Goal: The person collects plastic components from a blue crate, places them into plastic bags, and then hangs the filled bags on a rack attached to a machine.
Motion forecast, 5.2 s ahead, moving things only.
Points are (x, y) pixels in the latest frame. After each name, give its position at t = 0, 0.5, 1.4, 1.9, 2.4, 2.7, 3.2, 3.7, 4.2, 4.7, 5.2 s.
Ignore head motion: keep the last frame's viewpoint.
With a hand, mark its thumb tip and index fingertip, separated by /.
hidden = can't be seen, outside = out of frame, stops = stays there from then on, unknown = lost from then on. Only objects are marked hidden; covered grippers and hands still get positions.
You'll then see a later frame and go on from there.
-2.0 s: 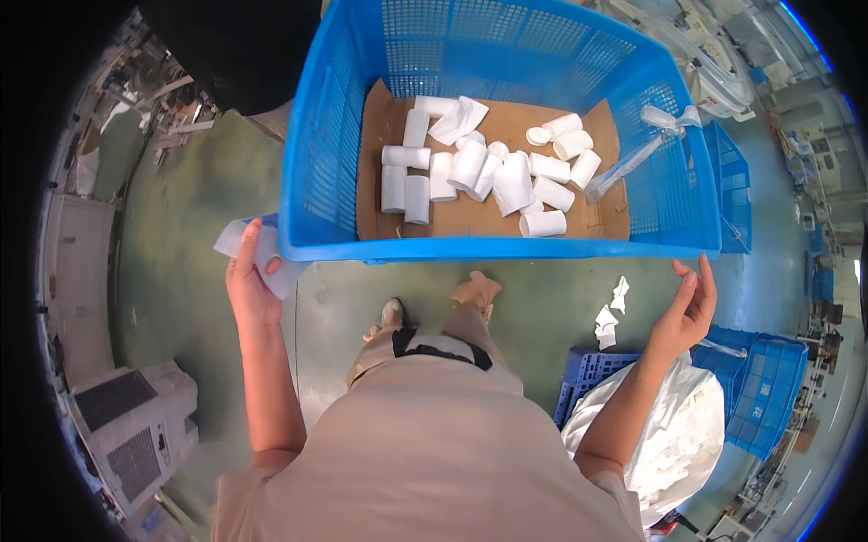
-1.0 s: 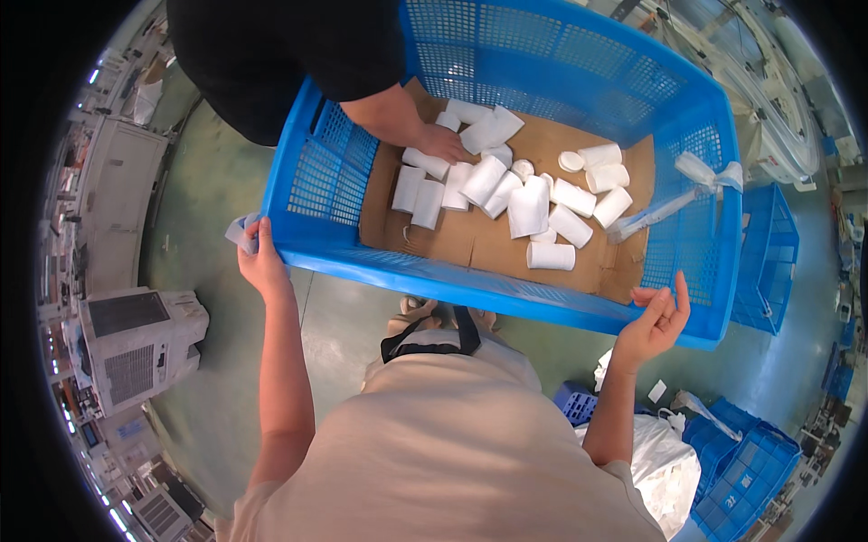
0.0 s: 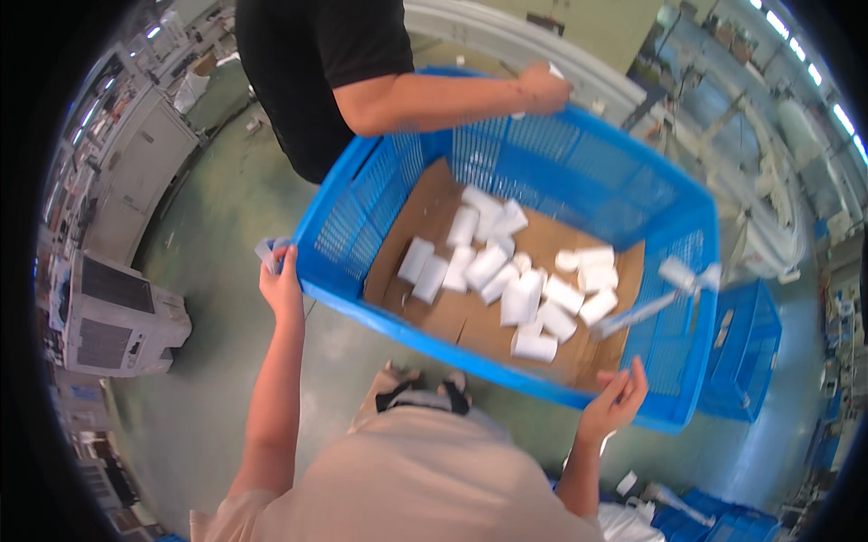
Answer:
pair of printed plastic bags: (271, 252) (286, 239) (263, 430) (150, 384) (105, 431) (114, 457) (93, 444) (100, 461) hidden hidden (76, 407)
left hand: (291, 246)/(289, 252) (302, 237)/(297, 240) (257, 444)/(266, 446) (147, 388)/(154, 391) unknown
right hand: (623, 376)/(637, 361) (616, 356)/(625, 338) (192, 365)/(191, 361) (154, 385)/(152, 387) (137, 372)/(141, 371) (145, 373)/(148, 369) (102, 450)/(94, 443) (119, 430)/(118, 432) (84, 432)/(83, 429) (77, 417)/(78, 418) (96, 378)/(97, 377)

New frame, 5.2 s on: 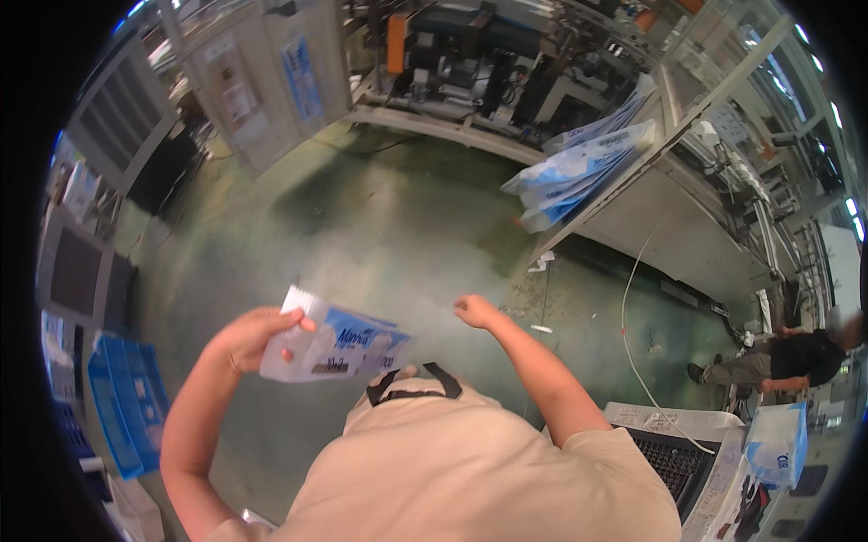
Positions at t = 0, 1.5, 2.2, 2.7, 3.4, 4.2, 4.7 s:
pair of printed plastic bags: (339, 346) (408, 118) (399, 125) (411, 78) (420, 71) (445, 92) (438, 87)
bundle of blue-and-white plastic bags: (580, 173) (580, 164) (588, 161) (509, 144) (439, 132) (459, 146) (431, 144)
left hand: (298, 314)/(308, 328) (384, 106)/(384, 110) (389, 112)/(386, 116) (397, 51)/(396, 57) (438, 72)/(439, 82) (428, 101)/(435, 92) (435, 99)/(435, 93)
right hand: (458, 310)/(456, 303) (636, 151)/(645, 168) (647, 138)/(650, 147) (517, 102)/(522, 108) (431, 95)/(431, 95) (436, 107)/(436, 105) (434, 103)/(439, 101)

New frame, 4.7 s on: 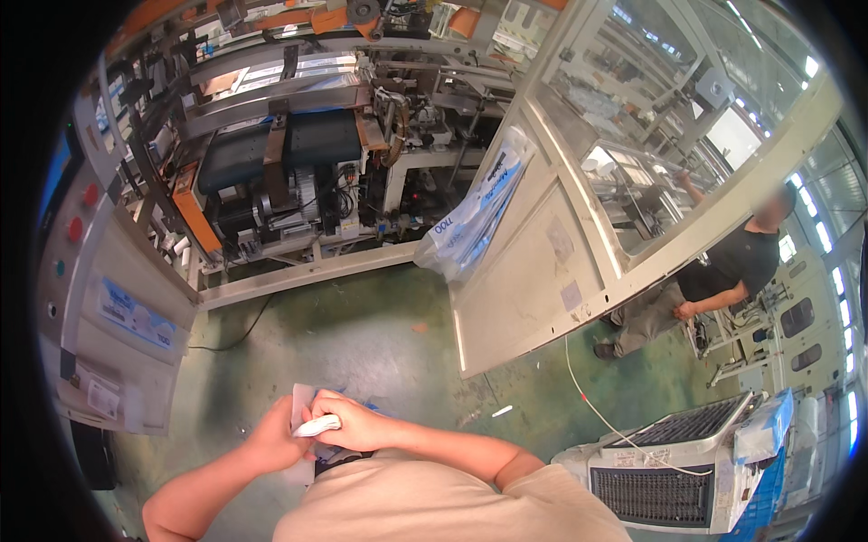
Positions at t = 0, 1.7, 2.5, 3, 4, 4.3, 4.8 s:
pair of printed plastic bags: (302, 404) hidden (280, 401) (302, 394) (312, 423) stops
bundle of blue-and-white plastic bags: (332, 425) hidden (255, 434) (261, 424) (300, 405) (295, 409) (299, 403)
right hand: (319, 434)/(320, 424) (343, 378)/(342, 370) (279, 355)/(282, 345) (320, 358)/(317, 348) (321, 399)/(320, 389) (329, 401)/(330, 394) (323, 394)/(317, 384)

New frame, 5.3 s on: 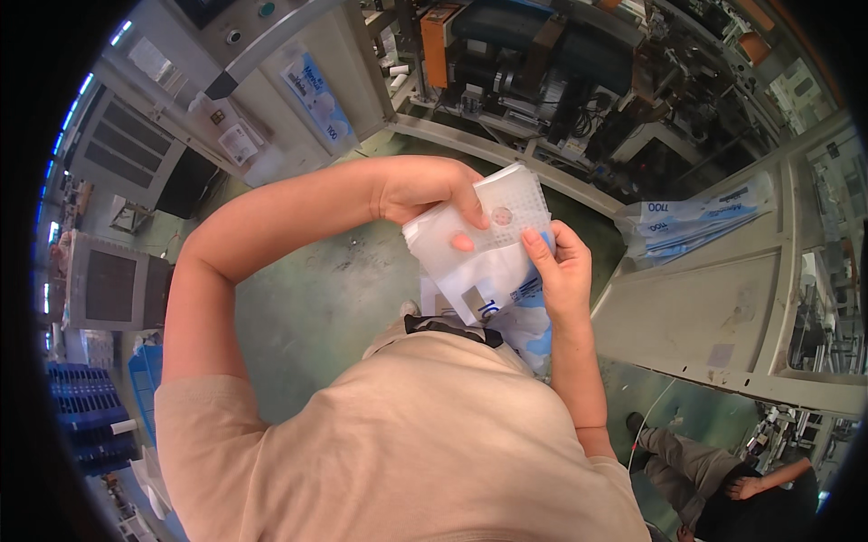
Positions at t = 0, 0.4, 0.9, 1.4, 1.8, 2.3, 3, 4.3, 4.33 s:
pair of printed plastic bags: (481, 264) (486, 256) (476, 268) (485, 260) (473, 269) (471, 277) (452, 299) hidden hidden
bundle of blue-and-white plastic bags: (488, 271) (493, 263) (474, 257) (463, 266) (466, 284) (462, 287) (471, 290) (390, 215) (384, 210)
left hand: (490, 225)/(504, 225) (496, 229)/(502, 224) (488, 237)/(490, 229) (501, 185)/(499, 222) (512, 207)/(498, 242) (492, 218)/(485, 250) (459, 271)/(478, 266) (277, 150)/(287, 160) (273, 148)/(284, 157)
right hand: (527, 236)/(523, 238) (529, 246)/(524, 233) (504, 256)/(509, 247) (526, 256)/(529, 246) (527, 271)/(536, 259) (521, 271)/(526, 260) (500, 271)/(507, 257) (505, 339)/(511, 336) (510, 340)/(517, 336)

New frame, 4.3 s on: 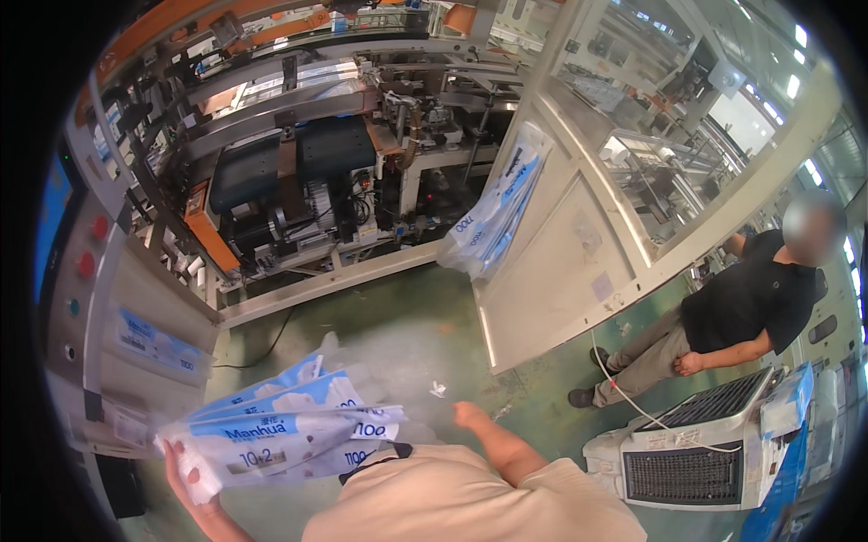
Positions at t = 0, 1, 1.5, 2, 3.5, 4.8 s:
bundle of blue-and-white plastic bags: (278, 427) (370, 375) (396, 355) (383, 359) (361, 434) outside
bundle of blue-and-white plastic bags: (495, 210) (495, 210) (496, 199) (495, 191) (360, 397) outside
left hand: (168, 441)/(180, 443) (350, 416)/(349, 425) (360, 398)/(361, 407) (355, 383)/(358, 395) (342, 414)/(330, 408) unknown
right hand: (449, 419)/(451, 411) (529, 166)/(549, 171) (534, 153)/(543, 159) (533, 139)/(539, 143) (340, 395)/(334, 397) outside

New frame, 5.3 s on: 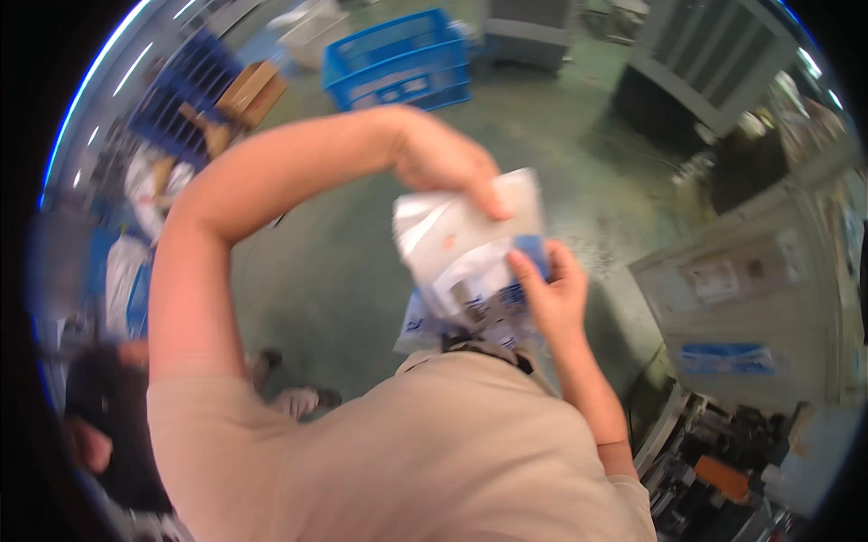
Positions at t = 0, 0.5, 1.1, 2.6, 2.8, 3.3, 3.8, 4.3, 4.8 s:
bundle of blue-and-white plastic bags: (475, 264) (623, 215) (652, 173) (606, 213) (561, 221) (387, 273) (295, 286) (274, 358) (241, 413)
left hand: (511, 221)/(500, 242) (627, 189)/(630, 195) (638, 142)/(638, 140) (633, 200)/(623, 200) (605, 223)/(589, 223) (404, 283)/(404, 285) (327, 317)/(331, 311) (280, 388)/(283, 386) (223, 337)/(228, 350)
right hand: (513, 260)/(520, 254) (603, 236)/(623, 218) (741, 339)/(742, 356) (596, 193)/(618, 194) (559, 204)/(584, 210) (399, 242)/(400, 261) (335, 266)/(321, 290) (280, 340)/(271, 350) (256, 353)/(248, 376)

